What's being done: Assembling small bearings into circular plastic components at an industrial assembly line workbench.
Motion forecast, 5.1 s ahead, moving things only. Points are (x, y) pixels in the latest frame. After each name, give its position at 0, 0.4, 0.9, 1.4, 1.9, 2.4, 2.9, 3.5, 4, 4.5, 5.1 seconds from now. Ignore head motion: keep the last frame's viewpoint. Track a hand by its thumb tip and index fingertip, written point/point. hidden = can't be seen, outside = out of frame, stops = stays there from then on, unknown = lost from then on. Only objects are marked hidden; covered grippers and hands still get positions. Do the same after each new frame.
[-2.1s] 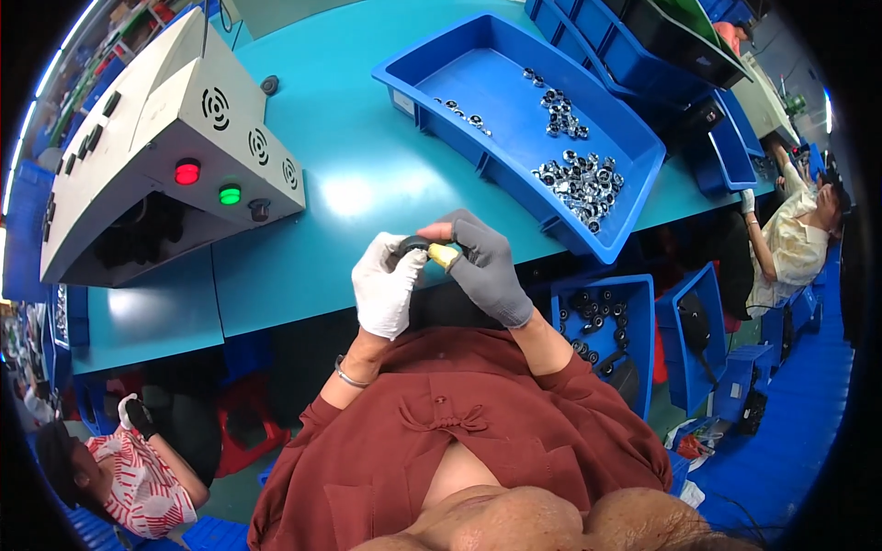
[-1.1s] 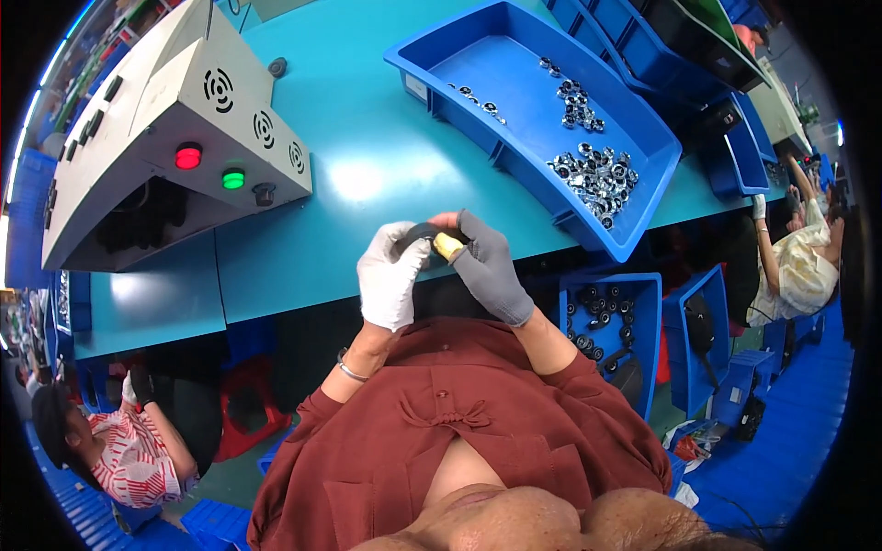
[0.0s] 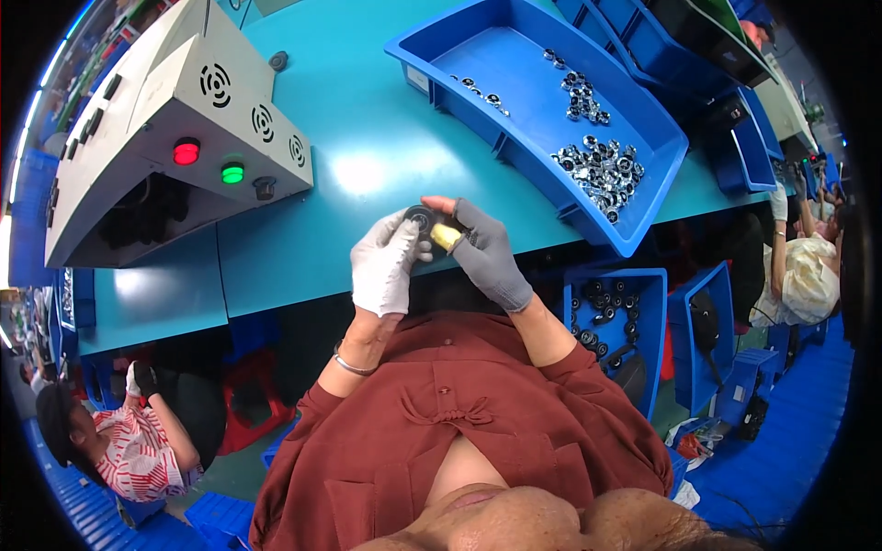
black wheel with chrome hub: (419, 220) (429, 226) (434, 228) (424, 225) (429, 228) (440, 239) (442, 240) (436, 238) (440, 236) (441, 235) (438, 228)
left hand: (411, 221)/(414, 208) (414, 225)/(428, 231) (428, 231)/(419, 214) (426, 223)/(423, 221) (418, 223)/(433, 226) (435, 236)/(443, 225) (412, 222)/(448, 221) (407, 221)/(441, 217) (408, 221)/(440, 218) (413, 217)/(450, 220) (438, 229)/(440, 219)
right hand: (439, 235)/(423, 206) (429, 249)/(425, 205) (446, 245)/(431, 205) (448, 232)/(439, 215) (433, 244)/(421, 214) (445, 254)/(442, 221) (451, 257)/(447, 225) (444, 252)/(439, 223) (444, 250)/(436, 221) (454, 252)/(440, 213) (466, 228)/(444, 217)

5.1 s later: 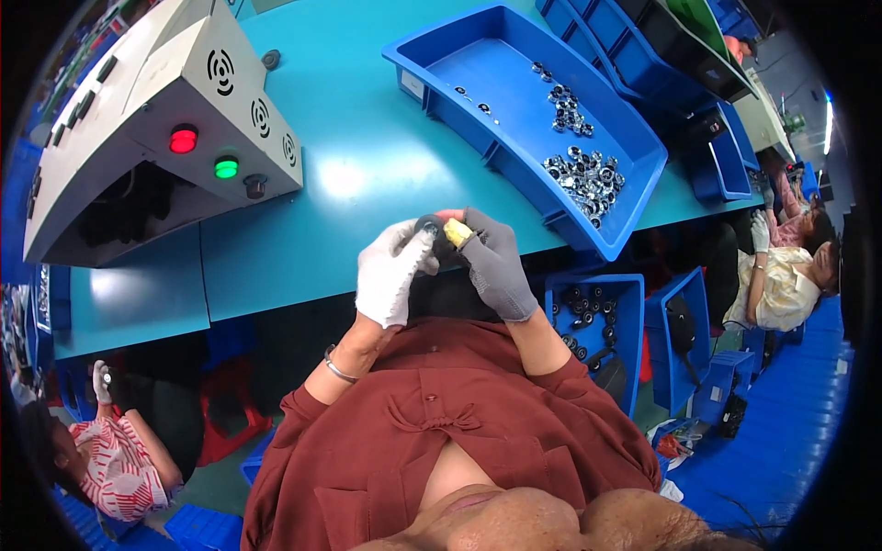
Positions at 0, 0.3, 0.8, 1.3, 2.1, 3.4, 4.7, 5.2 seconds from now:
black wheel with chrome hub: (431, 231) (431, 229) (439, 226) (388, 146) (397, 119) stops
black rubber tire ring: hidden hidden hidden hidden hidden (238, 232) (388, 211) (401, 215)
left hand: (428, 233)/(429, 224) (430, 230)/(434, 229) (434, 223)/(444, 226) (387, 139)/(384, 126) (210, 178)/(205, 161) (252, 243)/(223, 221) (363, 214)/(392, 205) (370, 218)/(404, 211)
right hand: (457, 232)/(435, 222) (451, 237)/(436, 224) (456, 230)/(439, 219) (589, 203)/(569, 167) (576, 158)/(573, 148) (594, 167)/(582, 148) (453, 210)/(440, 200) (452, 214)/(449, 204)

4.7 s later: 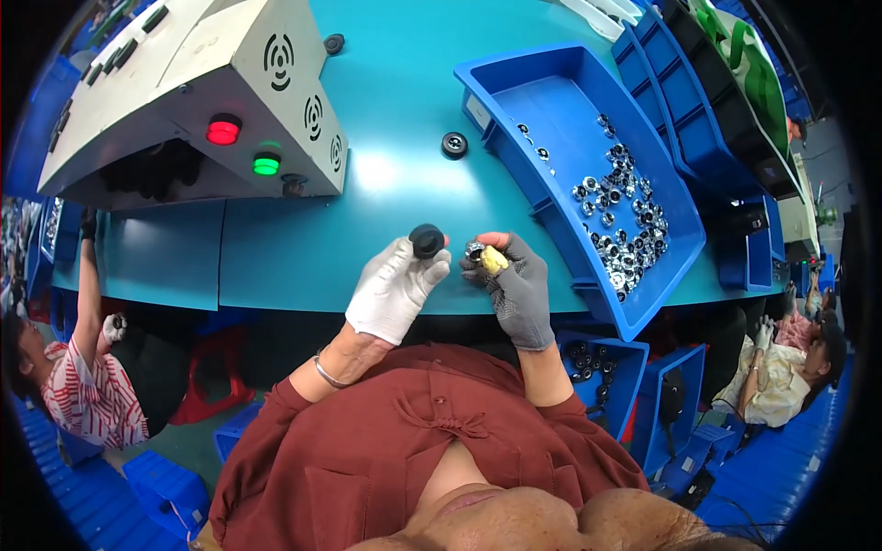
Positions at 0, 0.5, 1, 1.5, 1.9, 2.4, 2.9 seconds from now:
black rubber tire ring: (426, 241) (438, 249) (443, 256) (461, 253) (475, 266) (470, 265) (459, 253)
left hand: (400, 240)/(431, 235) (406, 244)/(441, 245) (426, 262)/(439, 234) (456, 250)/(463, 247) (466, 253)/(481, 247) (471, 283)/(475, 250) (464, 255)/(458, 242)
right hand: (490, 254)/(478, 240) (488, 259)/(487, 248) (488, 259)/(484, 232) (481, 267)/(486, 242) (482, 278)/(477, 249) (480, 282)/(481, 250) (471, 268)/(468, 242)

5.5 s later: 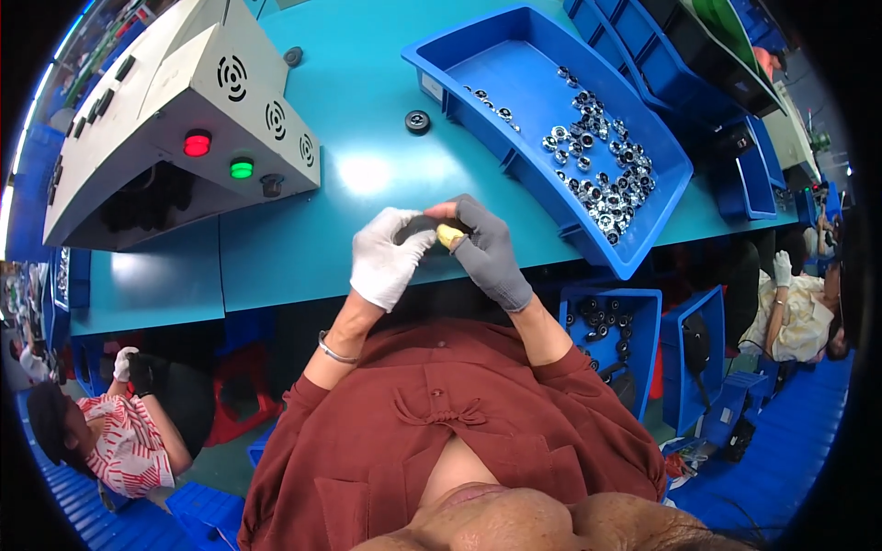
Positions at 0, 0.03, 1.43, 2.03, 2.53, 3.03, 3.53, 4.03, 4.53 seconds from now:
black rubber tire ring: (423, 226) (423, 226) (430, 221) (443, 230) stops
left hand: (430, 236)/(423, 221) (431, 237)/(425, 222) (428, 220)/(435, 219) (439, 229)/(440, 215) (421, 222)/(443, 218) (408, 214)/(445, 216) (434, 237)/(437, 220) (438, 233)/(431, 225) (441, 233)/(435, 233)
right hand: (448, 231)/(427, 213) (448, 230)/(428, 214) (443, 233)/(429, 206) (451, 248)/(441, 214) (444, 244)/(434, 213) (444, 246)/(435, 214) (449, 252)/(448, 225) (457, 243)/(447, 221) (467, 234)/(450, 215)

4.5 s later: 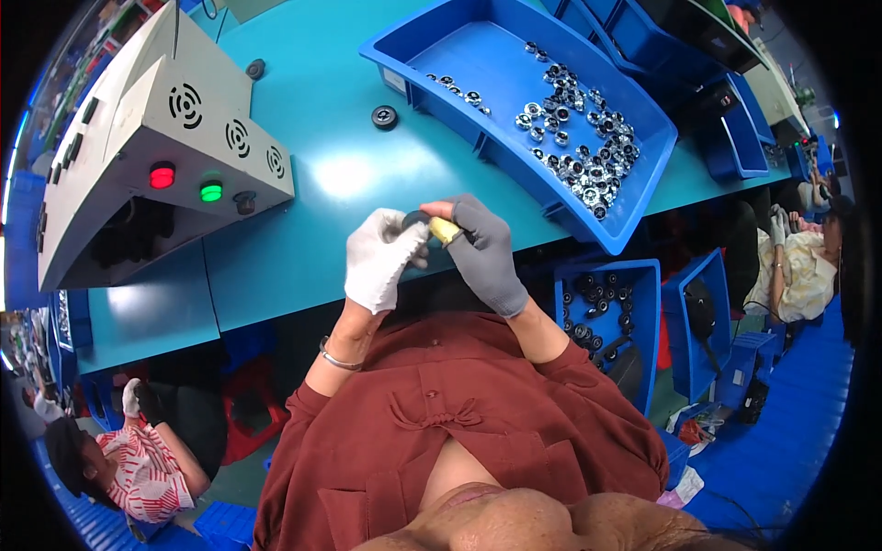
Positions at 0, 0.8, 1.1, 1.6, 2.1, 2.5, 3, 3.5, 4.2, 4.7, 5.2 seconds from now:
black rubber tire ring: (416, 225) (420, 224) (431, 227) (435, 228) (435, 229) (430, 225) (428, 227) (406, 227) (399, 234) (405, 229) (418, 217)
small chrome hub: hidden (417, 224) (427, 227) (431, 227) (436, 227) (430, 224) (423, 230) (413, 232) (400, 234) (406, 230) (416, 218)
left hand: (421, 227)/(416, 227) (398, 222)/(415, 225) (414, 228)/(429, 230) (427, 227)/(440, 222) (409, 224)/(430, 226) (403, 222)/(435, 218) (435, 239)/(408, 212) (398, 228)/(409, 217) (371, 226)/(393, 223) (388, 223)/(401, 225) (401, 202)/(412, 217)
right hand: (447, 225)/(428, 208) (434, 243)/(422, 204) (428, 253)/(420, 208) (435, 251)/(426, 208) (452, 244)/(432, 212) (440, 244)/(433, 213) (445, 248)/(431, 205) (426, 233)/(403, 223) (416, 250)/(398, 219) (421, 240)/(406, 210) (428, 232)/(418, 199)

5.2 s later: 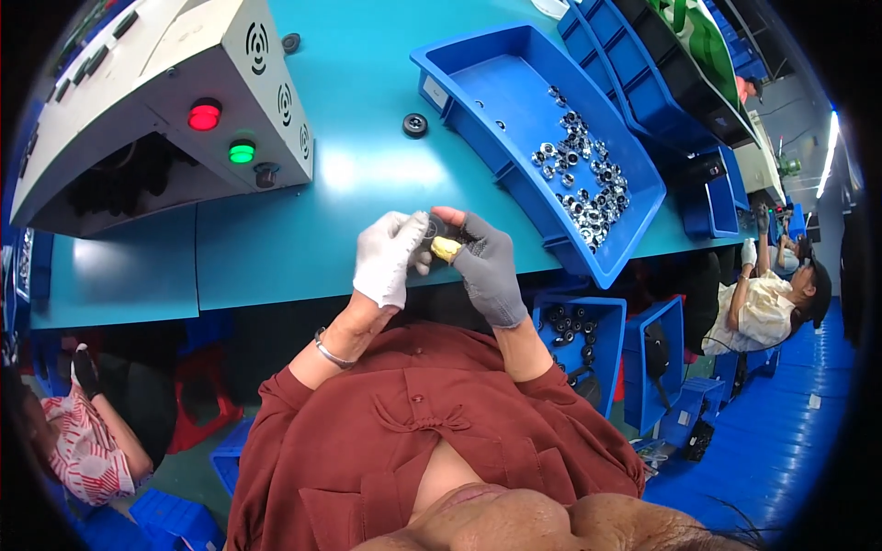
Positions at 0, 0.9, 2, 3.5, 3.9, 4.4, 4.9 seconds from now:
black rubber tire ring: (431, 229) (419, 150) stops
small chrome hub: (429, 229) (419, 149) stops
black rubber tire ring: hidden hidden (396, 240) (399, 227) (427, 237) stops
small chrome hub: hidden hidden hidden hidden (456, 239) (435, 235) (438, 240)
left hand: (421, 211)/(424, 228) (211, 153)/(206, 139) (365, 236)/(396, 230) (414, 245)/(394, 207) (438, 251)/(427, 215) (429, 245)/(428, 216) (423, 246)/(425, 218)
right hand: (442, 244)/(436, 212) (493, 200)/(497, 166) (584, 185)/(583, 174) (664, 460)/(656, 456) (461, 255)/(463, 228) (449, 255)/(437, 238) (451, 252)/(451, 229)

